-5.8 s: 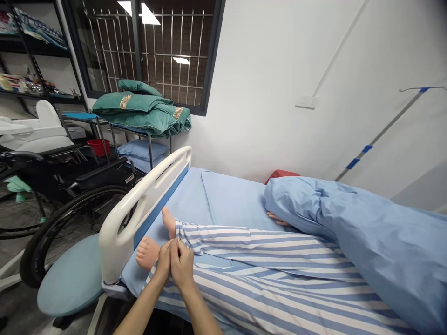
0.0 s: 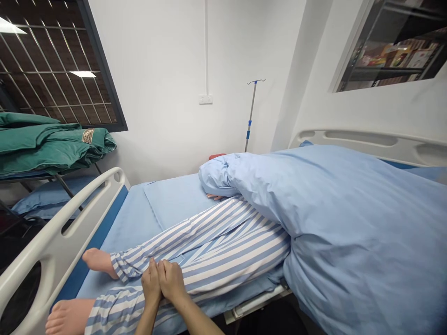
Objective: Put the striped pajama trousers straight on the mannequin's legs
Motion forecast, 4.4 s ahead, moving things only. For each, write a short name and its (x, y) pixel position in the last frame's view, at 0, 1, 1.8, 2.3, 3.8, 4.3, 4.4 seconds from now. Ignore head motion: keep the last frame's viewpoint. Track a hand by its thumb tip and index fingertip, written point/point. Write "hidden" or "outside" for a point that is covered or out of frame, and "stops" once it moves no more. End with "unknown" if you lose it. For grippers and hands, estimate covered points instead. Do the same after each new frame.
right hand: (162, 259)/(159, 270) (169, 251)/(165, 263) (181, 247)/(176, 259) (181, 249)/(178, 260) (194, 247)/(192, 260) (198, 244)/(192, 255) (197, 243)/(192, 255)

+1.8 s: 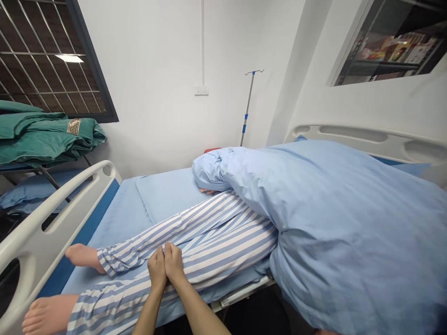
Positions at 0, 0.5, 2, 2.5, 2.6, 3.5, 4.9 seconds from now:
right hand: (169, 243)/(163, 255) (168, 245)/(165, 256) (182, 243)/(179, 256) (186, 240)/(180, 251) (185, 239)/(180, 251) (199, 235)/(196, 248) (205, 233)/(205, 246)

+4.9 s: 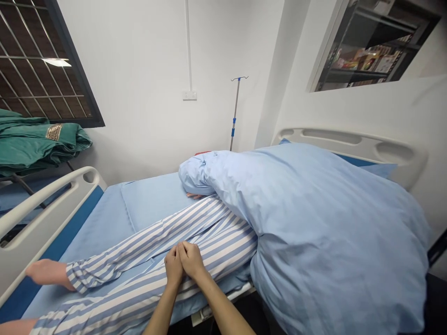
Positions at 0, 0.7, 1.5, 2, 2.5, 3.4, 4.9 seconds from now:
blue and white striped pajama trousers: (176, 257) (177, 255) (176, 256) (176, 255) (177, 254) (180, 253) (183, 250)
left hand: (180, 244)/(183, 253) (190, 240)/(193, 250) (198, 239)/(199, 251) (200, 237)/(202, 249) (206, 234)/(207, 245) (212, 230)/(216, 240) (232, 221)/(234, 231)
right hand: (181, 241)/(181, 254) (194, 236)/(192, 247) (202, 236)/(199, 247) (203, 232)/(202, 244) (209, 232)/(205, 241) (216, 228)/(214, 236) (238, 219)/(235, 228)

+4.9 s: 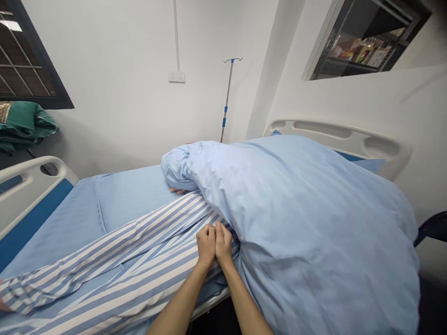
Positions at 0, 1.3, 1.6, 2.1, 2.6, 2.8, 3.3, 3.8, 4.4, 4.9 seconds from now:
blue and white striped pajama trousers: (149, 262) (140, 275) (130, 280) (119, 288) (92, 291) (98, 286) (117, 275) (121, 277) (127, 273) (121, 276)
left hand: (212, 223)/(213, 236) (28, 310)/(14, 334) (17, 320)/outside (20, 326)/(29, 332) outside/(16, 318) outside/(5, 330) outside outside/(7, 328) (1, 317)/(12, 326) (7, 322)/(18, 330)
right hand: (218, 222)/(215, 232) (220, 223)/(219, 224) (214, 225)/(215, 232) (89, 267)/(106, 275) outside outside (1, 316)/outside outside (9, 315)/outside outside

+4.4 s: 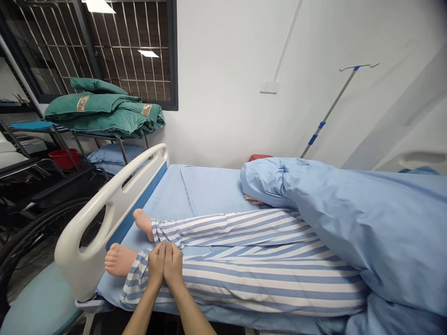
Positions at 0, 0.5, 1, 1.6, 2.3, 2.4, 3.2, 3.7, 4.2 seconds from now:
left hand: (165, 241)/(166, 250) (168, 246)/(170, 255) (173, 238)/(171, 250) (175, 243)/(178, 252) (182, 240)/(182, 252) (183, 242)/(184, 253) (189, 241)/(188, 254) (193, 244)/(194, 254) (196, 244)/(197, 255)
right hand: (169, 243)/(163, 254) (169, 245)/(164, 254) (178, 243)/(171, 254) (177, 243)/(172, 253) (186, 242)/(179, 253) (186, 242)/(179, 253) (192, 242)/(186, 254) (196, 242)/(191, 253) (200, 244)/(194, 254)

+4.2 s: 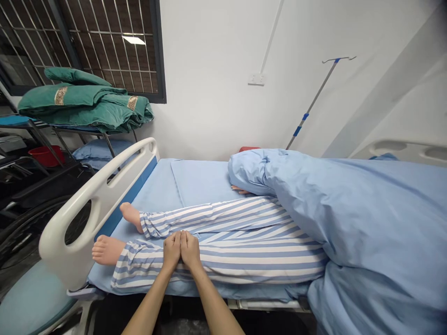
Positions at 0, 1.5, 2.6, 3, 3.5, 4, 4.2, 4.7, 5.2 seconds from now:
left hand: (181, 232)/(182, 243) (197, 232)/(198, 242) (209, 234)/(209, 246) (211, 235)/(211, 247) (218, 231)/(218, 243) (221, 238)/(221, 248) (223, 237)/(222, 249) (233, 237)/(235, 249) (236, 240)/(237, 250)
right hand: (184, 232)/(179, 242) (200, 230)/(196, 241) (214, 230)/(211, 241) (215, 234)/(211, 243) (221, 233)/(216, 241) (222, 237)/(219, 245) (230, 237)/(225, 246) (239, 235)/(235, 244) (241, 236)/(236, 245)

